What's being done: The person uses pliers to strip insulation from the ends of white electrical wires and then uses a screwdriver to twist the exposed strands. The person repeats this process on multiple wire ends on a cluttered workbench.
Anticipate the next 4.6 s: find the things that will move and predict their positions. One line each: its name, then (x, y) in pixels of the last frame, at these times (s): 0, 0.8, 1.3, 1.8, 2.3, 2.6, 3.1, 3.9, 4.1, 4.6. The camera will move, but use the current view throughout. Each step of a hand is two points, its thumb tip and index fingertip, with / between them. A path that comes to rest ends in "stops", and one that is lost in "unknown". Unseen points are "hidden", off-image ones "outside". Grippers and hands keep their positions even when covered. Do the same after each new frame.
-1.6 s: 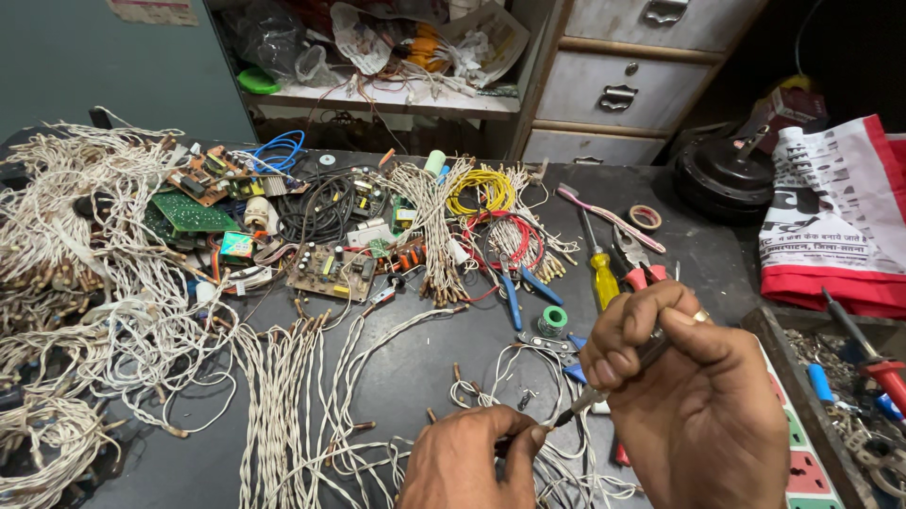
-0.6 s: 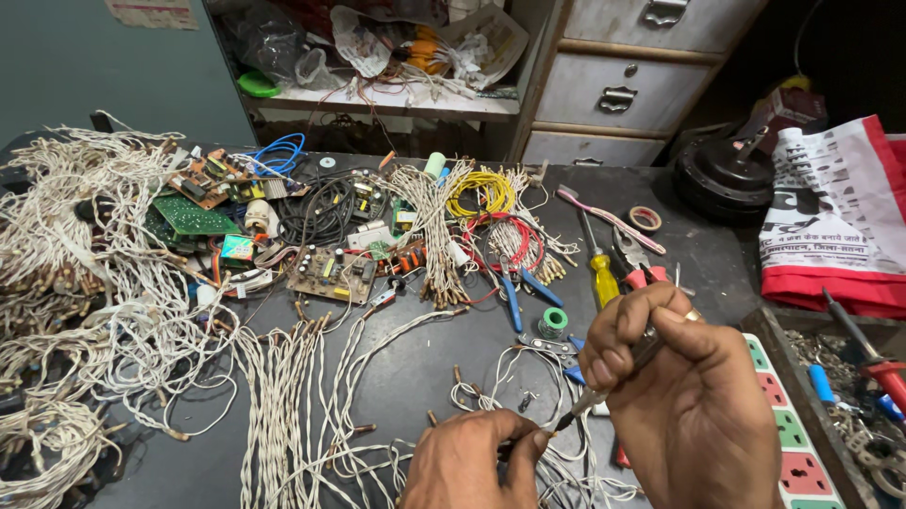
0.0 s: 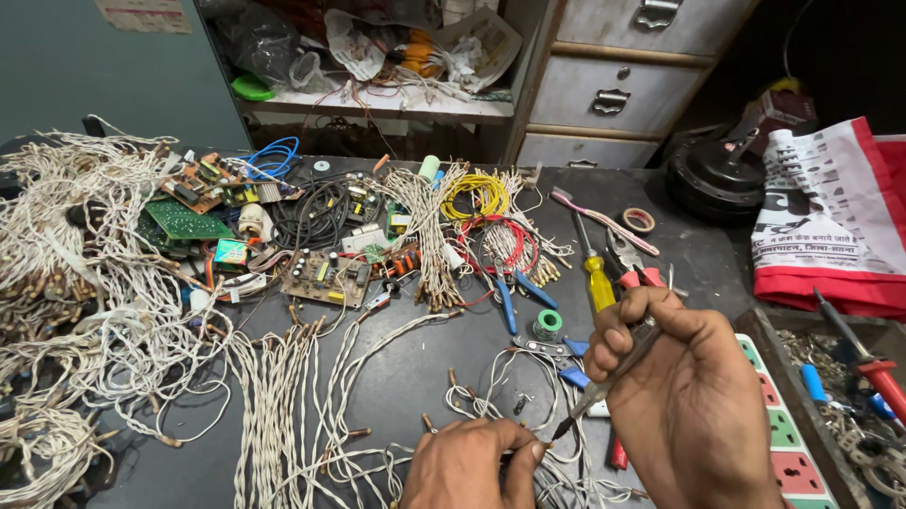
clear-handled tester screwdriver: (617, 368) (609, 373) (600, 364) (610, 357) (606, 356) (606, 357) (675, 343) (572, 383) (568, 387) (593, 373)
tangled white string-light wire: (546, 452) (543, 465) (544, 457) (548, 449) (547, 448) (547, 449) (530, 449) (493, 446) (492, 452) (509, 428)
left hand: (530, 457)/(525, 448) (521, 445)/(518, 437) (516, 433)/(514, 428) (522, 431)/(521, 424) (521, 434)/(519, 427) (523, 432)/(520, 426) (504, 390)/(496, 382) (472, 354)/(460, 323) (479, 361)/(468, 329) (439, 343)/(445, 329)
right hand: (673, 307)/(638, 317) (677, 304)/(643, 315) (665, 294)/(631, 307) (677, 292)/(646, 304) (665, 298)/(633, 309) (667, 299)/(634, 307) (809, 278)/(770, 316) (507, 352)/(507, 348) (505, 347)/(504, 348) (559, 319)/(541, 328)

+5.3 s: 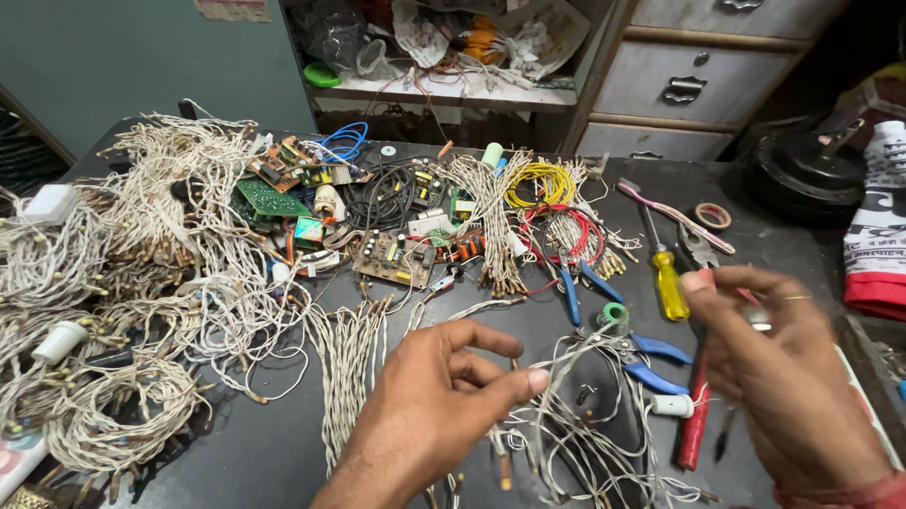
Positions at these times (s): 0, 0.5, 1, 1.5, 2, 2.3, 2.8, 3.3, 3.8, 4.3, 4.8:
clear-handled tester screwdriver: (746, 353) (651, 435) (672, 400) (708, 369) (705, 369) (697, 369) (692, 367) (770, 350) (741, 356) (732, 356) (706, 352)
tangled white string-light wire: (583, 424) (543, 425) (553, 442) (579, 439) (579, 440) (579, 443) (581, 447) (602, 452) (612, 456) (610, 454) (624, 453)
left hand: (545, 374)/(511, 357) (529, 349)/(498, 352) (536, 333)/(528, 328) (579, 372)/(581, 357) (581, 369)/(577, 359) (567, 372)/(561, 371) (579, 369)/(565, 370) (580, 388)/(570, 383) (590, 414)/(585, 411) (594, 415)/(589, 409) (593, 434)/(597, 419)
right hand: (698, 285)/(706, 284) (562, 493)/(573, 444) (573, 415)/(571, 395) (626, 365)/(620, 359) (624, 370)/(616, 354) (615, 364)/(614, 356) (612, 361)/(608, 357) (905, 297)/(813, 316) (873, 298)/(791, 324) (860, 295)/(781, 320) (804, 281)/(742, 284)

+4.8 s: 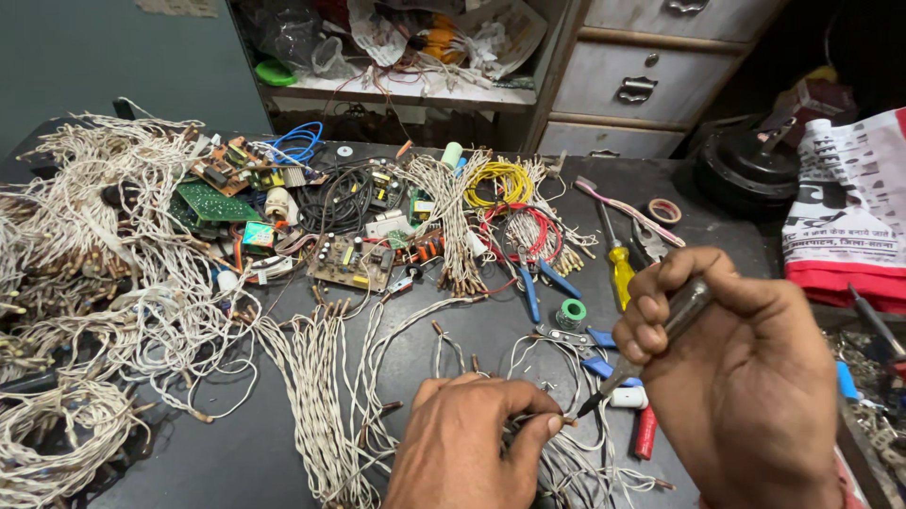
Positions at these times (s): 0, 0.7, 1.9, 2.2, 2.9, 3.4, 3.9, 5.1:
clear-handled tester screwdriver: (648, 346) (748, 324) (667, 397) (659, 386) (370, 491) (549, 391) (587, 407) (618, 409)
tangled white string-light wire: (578, 450) (550, 444) (546, 433) (543, 428) (507, 446) (467, 437) (524, 427) (523, 422)
left hand: (547, 432)/(552, 417) (522, 364)/(519, 356) (377, 356)/(367, 355) (327, 359)/(317, 354) (246, 362)/(242, 348) (345, 404)/(371, 347) (392, 399)/(387, 355) (341, 412)/(320, 401)
right hand: (736, 274)/(680, 279) (823, 259)/(783, 275) (608, 434)/(609, 425) (601, 412)/(598, 392) (357, 506)/(334, 472) (489, 384)/(494, 381) (524, 397)/(526, 384) (557, 421)/(555, 409)

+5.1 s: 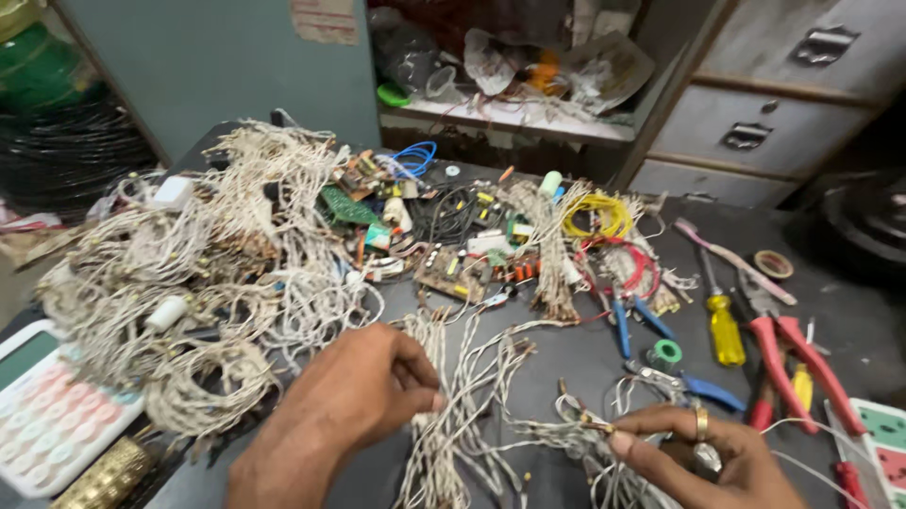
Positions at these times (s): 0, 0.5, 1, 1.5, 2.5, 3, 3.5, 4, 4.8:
clear-handled tester screwdriver: (705, 460) (712, 465) (719, 450) (711, 454) (730, 443) (732, 447) (751, 453) (743, 451) (738, 450)
tangled white string-light wire: (602, 452) (601, 456) (616, 457) (614, 467) (625, 462) (627, 464) (648, 478) (643, 486) (643, 486)
left hand: (445, 405)/(425, 391) (471, 442)/(450, 418) (399, 341)/(377, 333) (554, 388)/(542, 376) (488, 476)/(478, 453) (616, 408)/(604, 378) (622, 418)/(604, 415) (650, 435)/(618, 408) (657, 413)/(635, 391)
right hand: (635, 459)/(634, 447) (628, 453)/(626, 438) (640, 439)/(641, 424) (631, 442)/(631, 424) (645, 412)/(647, 403) (649, 415)/(643, 413) (680, 406)/(661, 385) (671, 410)/(657, 399) (668, 403)/(655, 403)

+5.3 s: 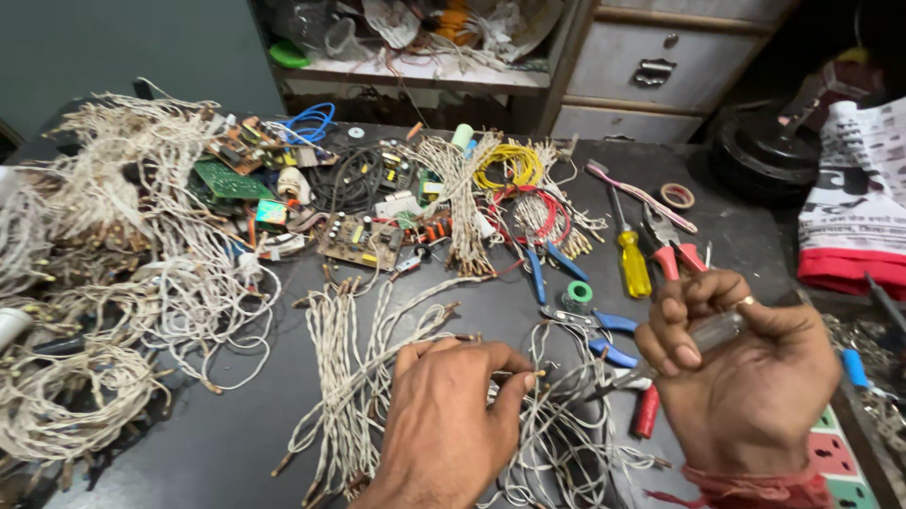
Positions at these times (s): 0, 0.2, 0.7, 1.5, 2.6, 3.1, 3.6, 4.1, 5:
left hand: (526, 384)/(526, 368) (539, 401)/(542, 387) (553, 414)/(556, 399) (552, 417)/(555, 402) (553, 419)/(552, 412) (552, 420)/(551, 410) (554, 421)/(553, 411) (552, 420)/(552, 407) (560, 415)/(565, 398)
right hand: (768, 302)/(705, 296) (777, 308)/(717, 305) (763, 309)/(705, 306) (757, 305)/(700, 306) (752, 300)/(694, 306) (750, 302)/(694, 306) (753, 302)/(695, 307) (753, 302)/(694, 306) (776, 300)/(721, 306)

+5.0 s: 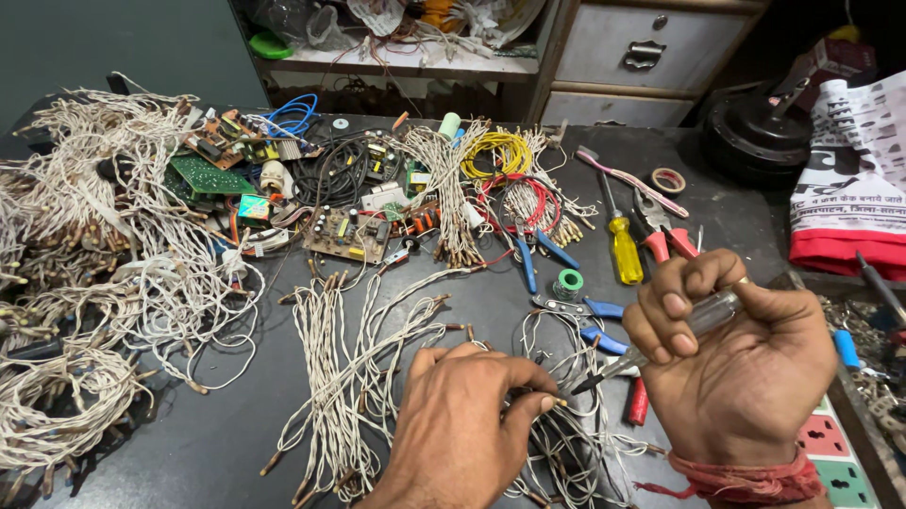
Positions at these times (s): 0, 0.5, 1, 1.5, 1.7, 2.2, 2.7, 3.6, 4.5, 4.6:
clear-handled tester screwdriver: (660, 342) (662, 344) (630, 340) (609, 350) (609, 351) (607, 348) (636, 336) (645, 348) stops
tangled white string-light wire: (569, 427) (567, 428) (542, 417) (535, 423) (537, 424) (538, 422) (545, 420) (567, 426) stops
left hand: (548, 406)/(553, 389) (547, 407)/(548, 393) (504, 337)/(499, 320) (517, 341)/(508, 333) (524, 340)/(512, 319) (521, 330)/(515, 326) (511, 341)/(513, 330) (534, 401)/(534, 399) stops
right hand: (765, 283)/(710, 290) (771, 284)/(719, 294) (560, 336)/(550, 319) (545, 336)/(538, 324) (550, 335)/(541, 328) (550, 334)/(542, 330) (632, 281)/(582, 286) (744, 292)/(674, 268) (743, 291)/(666, 265) (738, 287)/(663, 261)

